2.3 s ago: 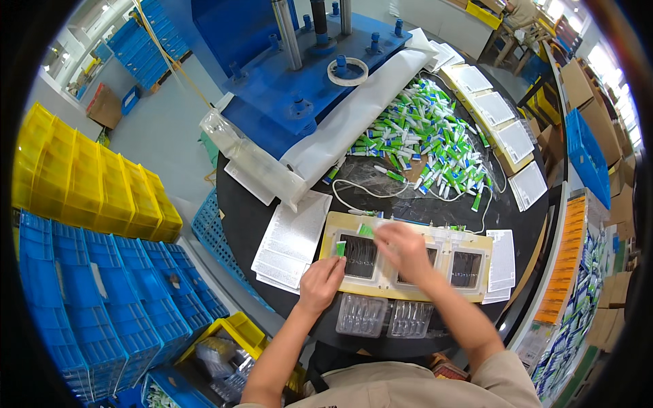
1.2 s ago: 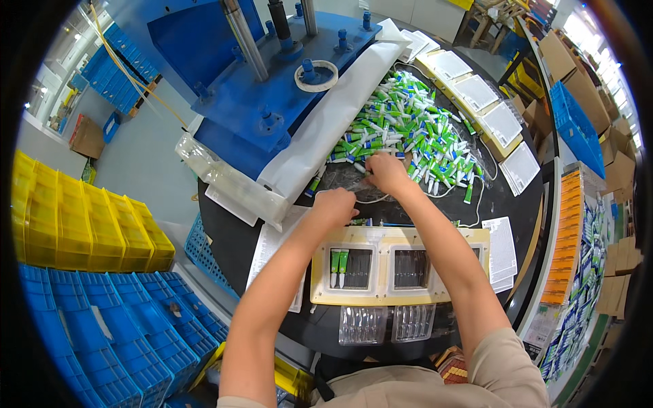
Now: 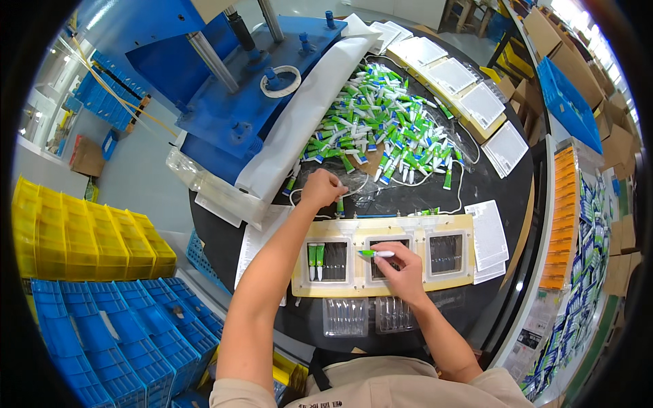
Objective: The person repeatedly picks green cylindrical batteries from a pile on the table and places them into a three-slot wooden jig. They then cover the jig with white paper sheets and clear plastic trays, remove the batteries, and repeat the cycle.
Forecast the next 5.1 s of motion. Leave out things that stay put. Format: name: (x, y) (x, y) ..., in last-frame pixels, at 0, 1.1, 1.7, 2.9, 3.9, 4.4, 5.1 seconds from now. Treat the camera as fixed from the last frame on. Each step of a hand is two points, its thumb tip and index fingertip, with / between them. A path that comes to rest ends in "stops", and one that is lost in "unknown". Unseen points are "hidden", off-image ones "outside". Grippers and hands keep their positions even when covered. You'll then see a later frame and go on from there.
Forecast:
green and white tube: (340, 203) (327, 255) (326, 261) stops
green and white tube: (377, 253) (334, 261) stops
green and white tube: hidden hidden hidden (332, 158) (375, 259) stops
green and white tube: hidden hidden hidden (381, 185) (382, 259) stops
green and white tube: hidden hidden hidden hidden hidden (383, 224) (388, 253)
green and white tube: hidden hidden hidden hidden hidden (417, 219) (395, 253)
left hand: (349, 189)/(339, 195) (333, 277)/(332, 267) (324, 284)/(320, 273) (336, 166)/(328, 165) (357, 204)/(359, 193) (371, 234)/(380, 223) (388, 275)/(391, 261)
right hand: (376, 260)/(373, 248) (358, 215)/(359, 208) (361, 258)/(351, 246) (383, 195)/(385, 184) (399, 193)/(398, 187) (417, 228)/(413, 216) (399, 278)/(396, 263)

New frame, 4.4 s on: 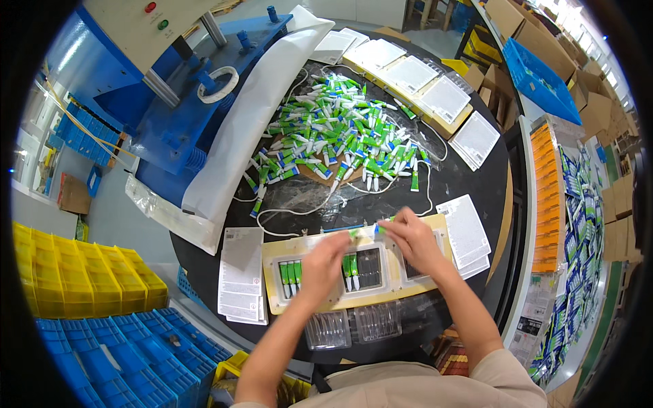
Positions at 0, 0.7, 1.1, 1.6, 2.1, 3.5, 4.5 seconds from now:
green and white tube: (349, 237) (361, 264) (362, 270) stops
green and white tube: (383, 226) (368, 263) (370, 268) stops
green and white tube: hidden hidden hidden (379, 188) (387, 267) stops
green and white tube: hidden hidden hidden (339, 183) (344, 271) (410, 260) (412, 254)
left hand: (341, 247)/(348, 235) (366, 284)/(366, 271) (352, 252)/(348, 244) (336, 193)/(330, 189) (341, 278)/(335, 272) (399, 279)/(407, 269) (379, 179)/(382, 172)
right hand: (388, 235)/(381, 224) (377, 286)/(372, 272) (384, 185)/(390, 189) (378, 180)/(386, 181) (390, 287)/(385, 275) (426, 269)/(422, 259) (420, 188)/(423, 185)

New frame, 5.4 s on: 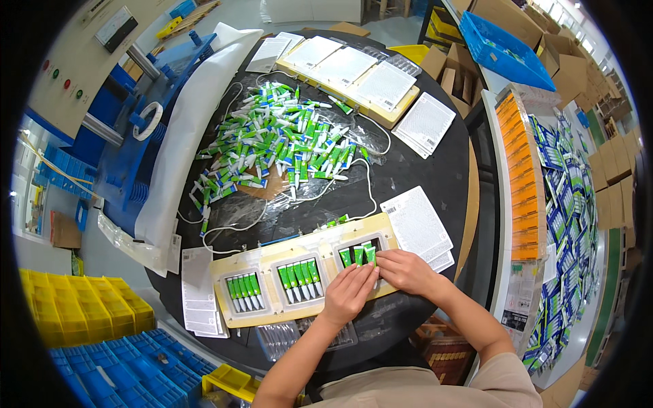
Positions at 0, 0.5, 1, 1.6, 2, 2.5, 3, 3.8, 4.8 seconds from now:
green and white tube: hidden hidden hidden hidden hidden (342, 178) (391, 255) (379, 256) (379, 256)
left hand: (368, 280)/(374, 269) (368, 279)/(373, 267) (372, 294)/(380, 278) (363, 283)/(362, 268) (355, 284)/(357, 268) (351, 285)/(353, 273) (353, 291)/(350, 272) (380, 287)/(371, 255) (219, 314)/(199, 298)
right hand: (384, 274)/(376, 265) (379, 269)/(378, 256) (384, 272)/(378, 260) (367, 268)/(370, 261) (368, 268)/(368, 258) (346, 179)/(347, 174) (402, 267)/(401, 259) (396, 263)/(395, 245) (432, 250)/(423, 232)

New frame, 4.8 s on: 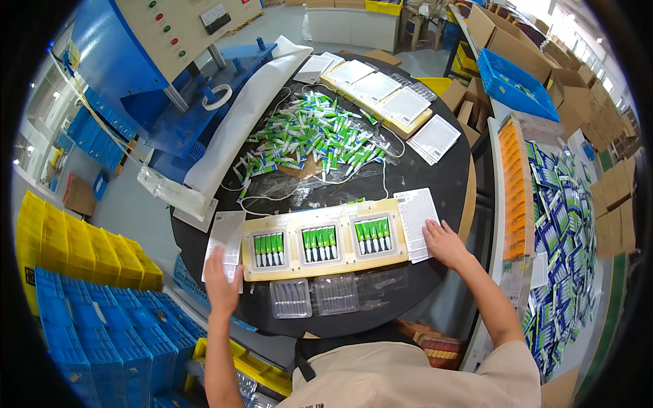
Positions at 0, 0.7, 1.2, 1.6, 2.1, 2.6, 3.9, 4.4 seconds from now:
white printed backing card: (225, 243) (225, 243) (225, 243) (225, 243) (225, 243) (225, 248) (271, 257) (273, 254)
white printed backing card: (417, 220) (420, 218) (420, 218) (420, 218) (420, 218) (421, 226) (330, 247) (330, 249)
left hand: (239, 268)/(225, 249) (351, 261)/(362, 248) (351, 260)/(357, 249) (361, 258)/(364, 239) (365, 262)/(370, 238) (231, 273)/(211, 250) (281, 290)/(286, 270) (286, 289)/(287, 267)
right hand: (432, 244)/(426, 228) (372, 251)/(366, 234) (370, 251)/(365, 234) (375, 250)/(377, 228) (374, 250)/(375, 228) (432, 249)/(430, 233) (335, 281)/(326, 263) (420, 264)/(416, 233)

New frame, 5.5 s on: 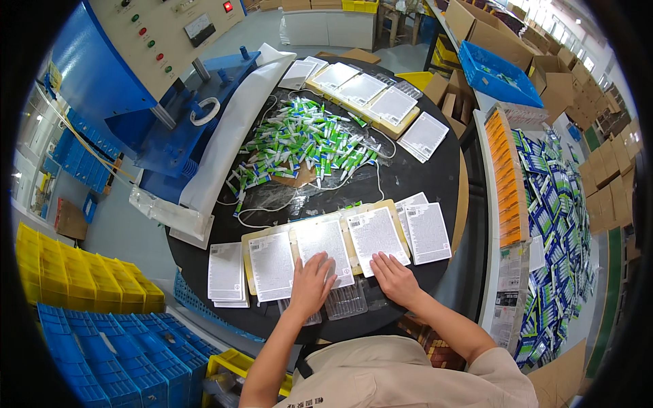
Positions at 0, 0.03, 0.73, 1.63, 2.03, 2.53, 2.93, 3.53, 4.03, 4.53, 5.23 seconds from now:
white printed backing card: (377, 241) (378, 240) (375, 240) (340, 260) (340, 260) (340, 260) hidden hidden hidden hidden hidden
white-backed blister pack of tubes: (394, 105) (394, 105) (394, 105) (394, 105) (394, 105) (394, 105) (394, 105) (394, 105) (299, 250) (551, 236) hidden
white-backed blister pack of tubes: (362, 89) (362, 89) (362, 89) (362, 89) (362, 89) (362, 89) (360, 237) (387, 228) (348, 298) (556, 247) hidden
white-backed blister pack of tubes: (335, 76) (335, 76) (335, 76) (335, 76) (335, 76) (335, 76) (335, 76) (375, 239) (349, 300) (557, 254) hidden
clear plastic blister tray: hidden hidden hidden hidden hidden hidden (335, 299) (335, 299) (335, 299) (335, 299) (345, 286)
left hand: (332, 277)/(329, 260) (334, 278)/(332, 261) (328, 284)/(318, 262) (272, 316)/(265, 307) (230, 339)/(234, 332) (263, 356)/(277, 347) (224, 315)/(230, 305) (248, 295)/(234, 278) (286, 277)/(297, 264) (321, 323)/(316, 310) (305, 326)/(303, 326)
right hand: (380, 278)/(375, 262) (380, 277)/(375, 262) (372, 264)/(373, 241) (467, 204)/(471, 209) (457, 239)/(453, 240) (442, 226)/(436, 221) (385, 255)/(368, 239) (400, 264)/(392, 245) (385, 289)/(372, 281) (544, 264)/(544, 260) (364, 295)/(363, 290)

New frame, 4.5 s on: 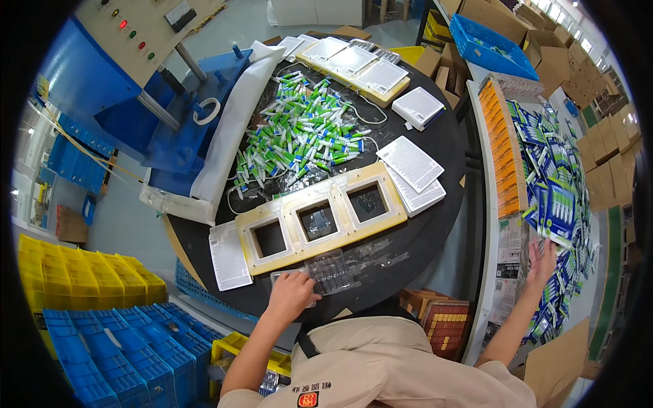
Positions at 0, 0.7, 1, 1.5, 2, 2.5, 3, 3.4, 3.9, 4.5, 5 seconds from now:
green and white tube: hidden hidden hidden hidden hidden (290, 195) (263, 215) (262, 241) stops
green and white tube: hidden hidden hidden hidden hidden (350, 172) (298, 209) (276, 233) (273, 236) stops
clear plastic blister tray: (331, 272) (340, 258) (314, 221) stops
clear plastic blister tray: (291, 280) (291, 284) (291, 286) (267, 237) stops
clear plastic blister tray: hidden (340, 259) (313, 223) (319, 220) (366, 201) stops
left hand: (319, 298)/(313, 286) (303, 303)/(302, 303) (303, 309)/(303, 308) (283, 261)/(282, 254) (336, 254)/(332, 229) (298, 199)/(290, 190) (263, 221)/(259, 218) (268, 254)/(263, 250) (272, 254)/(265, 250) (278, 259)/(269, 245) (274, 260)/(266, 246)
right hand: (545, 235)/(545, 232) (360, 267)/(358, 262) (330, 235)/(330, 235) (331, 231)/(334, 226) (372, 223)/(377, 215) (344, 174)/(347, 170) (304, 211)/(299, 203) (285, 253)/(277, 245) (285, 252)/(275, 246) (282, 248)/(273, 240) (276, 250)/(272, 237)

